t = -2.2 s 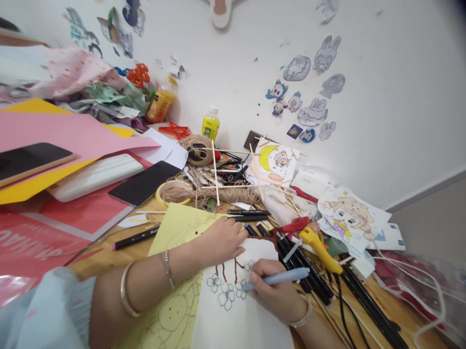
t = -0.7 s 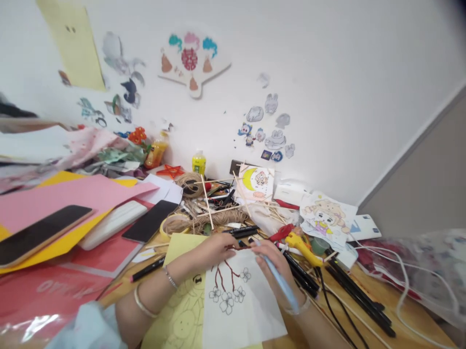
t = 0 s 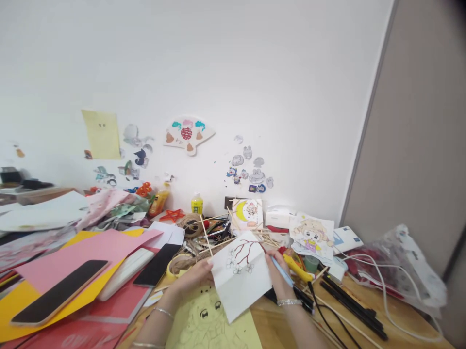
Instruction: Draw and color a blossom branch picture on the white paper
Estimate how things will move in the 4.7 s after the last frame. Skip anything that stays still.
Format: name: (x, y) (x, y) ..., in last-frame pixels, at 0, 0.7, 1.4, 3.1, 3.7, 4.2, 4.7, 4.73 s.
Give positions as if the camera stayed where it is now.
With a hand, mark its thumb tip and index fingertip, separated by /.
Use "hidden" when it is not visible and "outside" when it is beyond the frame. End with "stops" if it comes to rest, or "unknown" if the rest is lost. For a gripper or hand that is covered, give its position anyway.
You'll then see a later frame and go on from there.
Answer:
white paper with blossom branch drawing: (241, 275) (234, 270) (235, 266) (247, 267) (233, 326) (234, 321) (228, 329) (228, 329)
light blue pen: (280, 270) (273, 276) (273, 274) hidden outside outside (303, 348) (302, 347)
right hand: (265, 253)/(263, 257) (258, 264)/(259, 261) (256, 261)/(255, 265) unknown

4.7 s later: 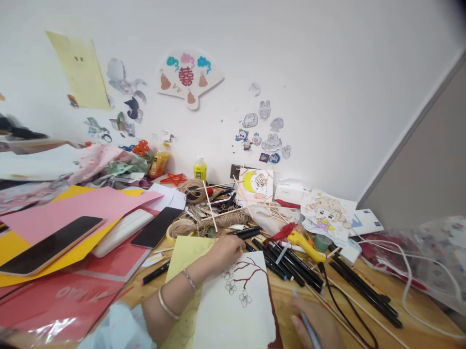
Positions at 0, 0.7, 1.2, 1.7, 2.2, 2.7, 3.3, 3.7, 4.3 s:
light blue pen: (309, 328) (285, 283) (271, 257) (270, 262) (259, 256) stops
left hand: (237, 253)/(244, 252) (239, 273)/(242, 271) (233, 277)/(231, 278) (228, 276)/(228, 278) stops
right hand: (292, 315)/(284, 310) (278, 346)/(261, 336) (241, 259)/(252, 265) (246, 253)/(249, 255) (241, 258)/(251, 268) (242, 260)/(251, 270) stops

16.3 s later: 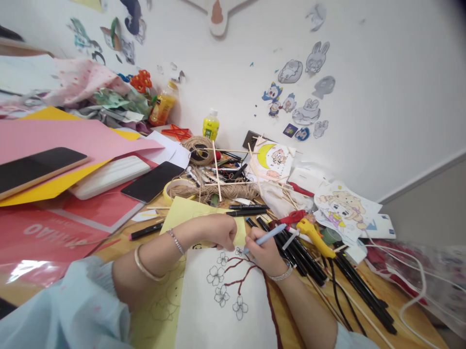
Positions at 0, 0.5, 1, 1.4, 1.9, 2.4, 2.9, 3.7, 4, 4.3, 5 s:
white paper with blossom branch drawing: (227, 301) (227, 301) (247, 283) (245, 296) (240, 277) (251, 260) (242, 278) (236, 287) (224, 309) (224, 317) (213, 324)
light blue pen: (267, 237) (296, 267) (277, 282) (281, 289) (279, 282) (285, 271) (279, 278) (288, 287) (283, 295) (284, 298) (283, 279)
left hand: (228, 250)/(225, 250) (230, 230)/(232, 232) (237, 224)/(243, 223) (229, 243)/(231, 237) (229, 227)/(225, 224) (224, 212)/(219, 207) (215, 234)/(215, 227) (202, 243)/(212, 233) (224, 250)/(232, 238) (235, 272)/(243, 248) (234, 271)/(245, 257)
right hand: (246, 238)/(255, 248) (273, 240)/(268, 241) (269, 265)/(266, 255) (268, 272)/(266, 261) (264, 266)/(265, 257) (268, 256)/(271, 248) (263, 268)/(262, 257) (263, 275)/(263, 264) (259, 286)/(257, 274) (261, 278)/(259, 269) (251, 276)/(254, 278)

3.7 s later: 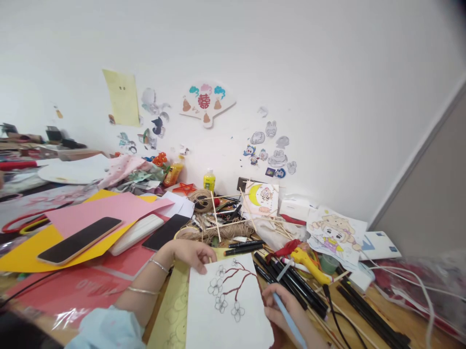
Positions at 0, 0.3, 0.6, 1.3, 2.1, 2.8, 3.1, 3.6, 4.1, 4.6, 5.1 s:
white paper with blossom branch drawing: (228, 305) (221, 330) (220, 334) (212, 343) stops
light blue pen: (289, 321) (284, 330) (284, 332) (275, 306) (274, 315) (273, 314) (273, 313) stops
left hand: (205, 278)/(215, 271) (223, 283)/(232, 276) (236, 309)/(243, 285) (236, 309)/(246, 294) (239, 315)/(244, 295) stops
right hand: (264, 310)/(264, 300) (261, 323)/(258, 310) (260, 311)/(259, 304) (248, 307)/(252, 311) (248, 308)/(260, 324) (248, 307)/(259, 323) (249, 306)/(259, 323) (251, 305)/(261, 322) (248, 309)/(258, 327) stops

